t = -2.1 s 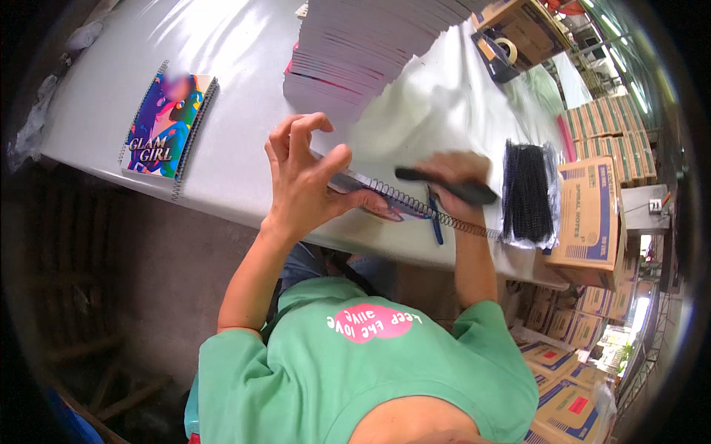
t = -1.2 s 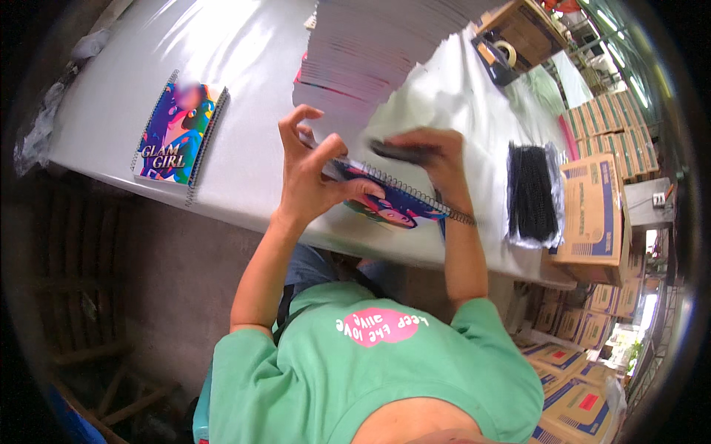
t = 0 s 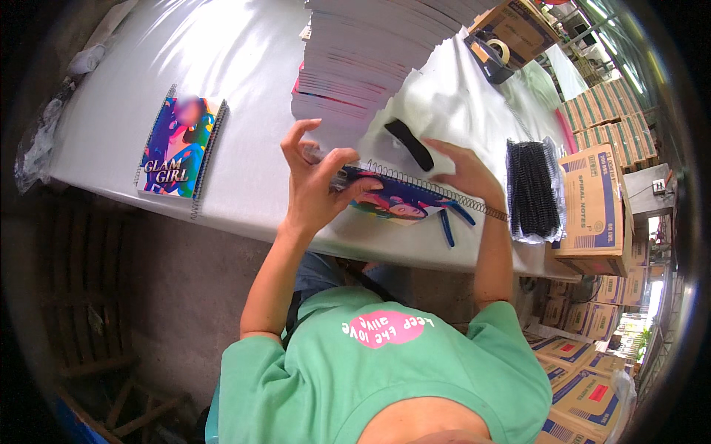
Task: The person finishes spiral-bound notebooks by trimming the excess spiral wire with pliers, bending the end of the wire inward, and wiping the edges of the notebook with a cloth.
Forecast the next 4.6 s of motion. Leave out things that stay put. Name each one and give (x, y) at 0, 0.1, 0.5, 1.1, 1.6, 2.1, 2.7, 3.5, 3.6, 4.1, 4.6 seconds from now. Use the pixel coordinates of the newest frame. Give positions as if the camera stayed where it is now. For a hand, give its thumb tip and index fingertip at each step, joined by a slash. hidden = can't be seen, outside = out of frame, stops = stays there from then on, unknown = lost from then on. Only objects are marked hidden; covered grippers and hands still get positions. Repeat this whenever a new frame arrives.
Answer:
Glam Girl spiral notebook: (389, 194) (387, 187) (371, 180) (372, 176) (370, 176) (368, 194) (375, 208) (384, 207) (390, 198) (389, 180) (375, 181)
black cloth: (409, 144) (409, 144) (409, 144) (409, 144) (409, 144) (409, 144) (413, 143) (374, 174) (407, 146) (400, 117) (400, 117)
blue-handled pliers: (452, 218) (452, 218) (452, 218) (452, 218) (452, 218) (452, 218) (452, 218) (452, 218) (452, 218) (456, 215) (398, 171)
left hand: (376, 186)/(353, 159) (374, 184)/(348, 165) (365, 179)/(352, 160) (364, 178)/(355, 158) (358, 174)/(349, 155) (353, 196)/(329, 169) (356, 194)/(330, 164) (356, 196)/(333, 164) (359, 188)/(334, 166) (360, 177)/(350, 164) (360, 172)/(348, 159)
right hand: (434, 166)/(427, 136) (464, 153)/(456, 126) (391, 168)/(393, 149) (381, 178)/(379, 160) (369, 185)/(378, 167) (396, 155)/(381, 146) (417, 160)/(413, 132) (378, 184)/(364, 166) (401, 161)/(401, 142) (430, 227)/(453, 204) (393, 173)/(384, 142)

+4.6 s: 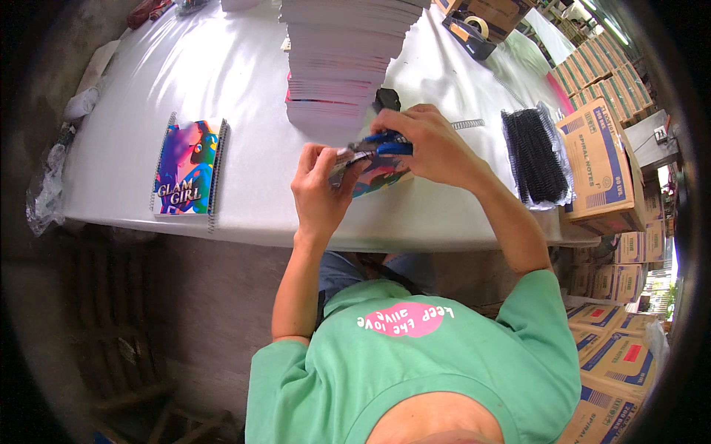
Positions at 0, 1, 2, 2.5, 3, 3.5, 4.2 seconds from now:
Glam Girl spiral notebook: (375, 170) (384, 156) (390, 167) (389, 184) (400, 192) stops
black cloth: (387, 101) (387, 101) (387, 101) (387, 101) (391, 99) (430, 94) (399, 140)
blue-handled pliers: (381, 147) (418, 166) (468, 155) (478, 163) stops
left hand: (361, 163)/(346, 153) (367, 160)/(355, 153) (364, 173)/(359, 157) (355, 189)/(340, 160) (385, 183)/(357, 150) (390, 183)/(368, 157) (384, 177)/(337, 146)
right hand: (391, 159)/(377, 131) (424, 185)/(421, 145) (444, 150)/(454, 142) (427, 131)/(438, 108) (406, 115)/(404, 95) (414, 135)/(420, 86) (400, 157)/(386, 146)

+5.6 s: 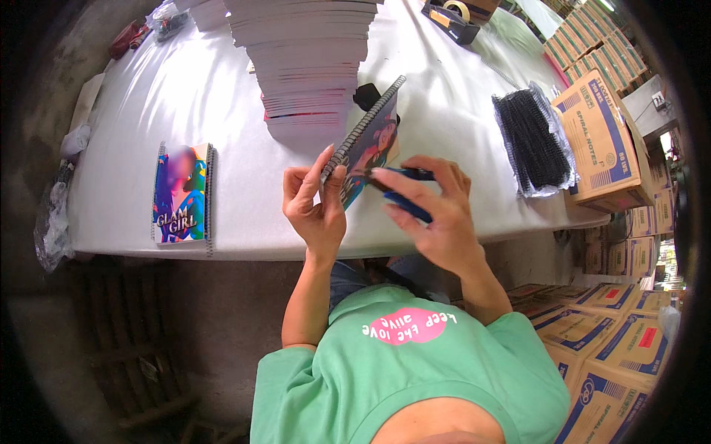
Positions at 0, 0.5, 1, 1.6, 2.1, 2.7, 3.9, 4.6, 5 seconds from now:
Glam Girl spiral notebook: (367, 150) (375, 147) (313, 192) (120, 259) (186, 202) stops
blue-handled pliers: (400, 189) (380, 204) (446, 194) (451, 195) stops
left hand: (342, 170)/(327, 150) (339, 184)/(337, 151) (238, 195)/(250, 179) (107, 253)/(92, 249) (165, 218)/(155, 218) (132, 175)/(112, 176) unknown
right hand: (392, 210)/(382, 173) (372, 226)/(361, 188) (441, 200)/(451, 175) (159, 210)/(91, 182) (203, 170)/(215, 133) (174, 156)/(150, 137) unknown

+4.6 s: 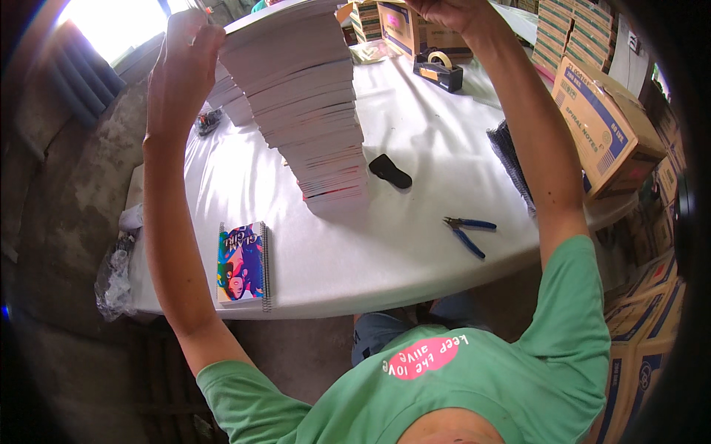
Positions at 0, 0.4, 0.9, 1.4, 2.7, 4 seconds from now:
Glam Girl spiral notebook: (278, 11) (283, 6) (278, 4) (342, 96) (379, 239) (375, 231)
left hand: (212, 41)/(215, 26) (209, 31)/(225, 8) (199, 8)/(202, 2) (336, 228)/(236, 241) (418, 237)/(413, 225) (439, 224)/(405, 214)
right hand: outside outside outside (420, 122)/(406, 102) (452, 229)/(441, 200) (457, 134)/(455, 122)

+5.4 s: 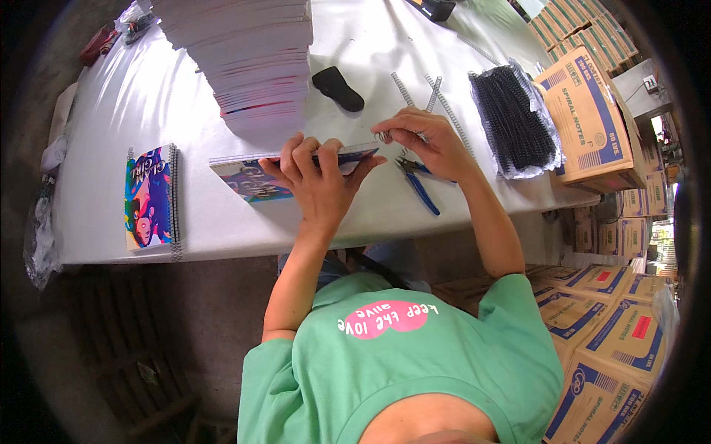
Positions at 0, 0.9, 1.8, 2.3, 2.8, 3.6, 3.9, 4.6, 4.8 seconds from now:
Glam Girl spiral notebook: (283, 172) (283, 171) (284, 177) (276, 173) (281, 181) (287, 173) (286, 178) (268, 177) (292, 181)
black cloth: (338, 89) (338, 89) (338, 89) (338, 89) (338, 89) (372, 148) (417, 141) (369, 181) (385, 145)
black spiral wire coil: (389, 138) (396, 136) (388, 146) (404, 145) (399, 170) (405, 163) (401, 172) (417, 185) (375, 166)
left hand: (380, 158)/(336, 145) (376, 161)/(340, 156) (343, 165)/(314, 147) (337, 164)/(310, 157) (347, 182)/(315, 167) (357, 171)/(315, 169) (358, 176)/(313, 167) (357, 185)/(285, 141) (319, 181)/(265, 162)
right hand: (392, 136)/(377, 130) (384, 138)/(373, 140) (381, 153)/(379, 133) (365, 118)/(355, 113) (373, 90)/(380, 67) (384, 152)/(359, 152) (383, 141)/(358, 139) (358, 158)/(333, 151) (359, 147)/(337, 129)

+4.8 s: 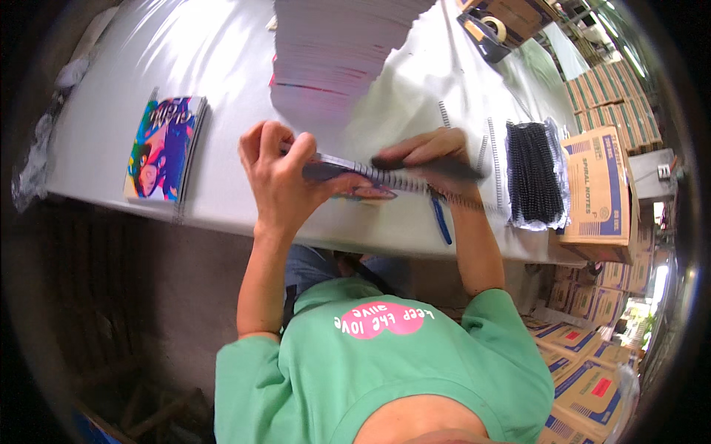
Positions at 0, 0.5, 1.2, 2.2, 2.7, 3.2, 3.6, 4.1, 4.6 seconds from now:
Glam Girl spiral notebook: (336, 175) (360, 178) (362, 188) (338, 141) (351, 143) (356, 138) (263, 162) (142, 134) (173, 145)
black cloth: (433, 169) (369, 147) (365, 123) (324, 126) stops
blue-handled pliers: (441, 216) (441, 216) (441, 216) (441, 216) (379, 220) (352, 245) (403, 196) (398, 202) (398, 202)
black spiral wire coil: (411, 183) (394, 173) (392, 179) (349, 111) (362, 119) (365, 121) (253, 110) (105, 116) (145, 130)
left hand: (361, 183)/(315, 147) (365, 183)/(321, 153) (351, 175)/(284, 125) (290, 153)/(282, 140) (320, 163)/(314, 144) (316, 173)/(314, 152) (176, 181)/(160, 158) (97, 192)/(98, 181) (130, 181)/(133, 178)
right hand: (407, 162)/(392, 139) (387, 151)/(374, 144) (361, 141)/(342, 126) (419, 223)/(445, 201) (370, 244)/(378, 200) (356, 245)/(346, 206) (394, 207)/(405, 177) (191, 77)/(198, 59) (201, 98)/(210, 82)

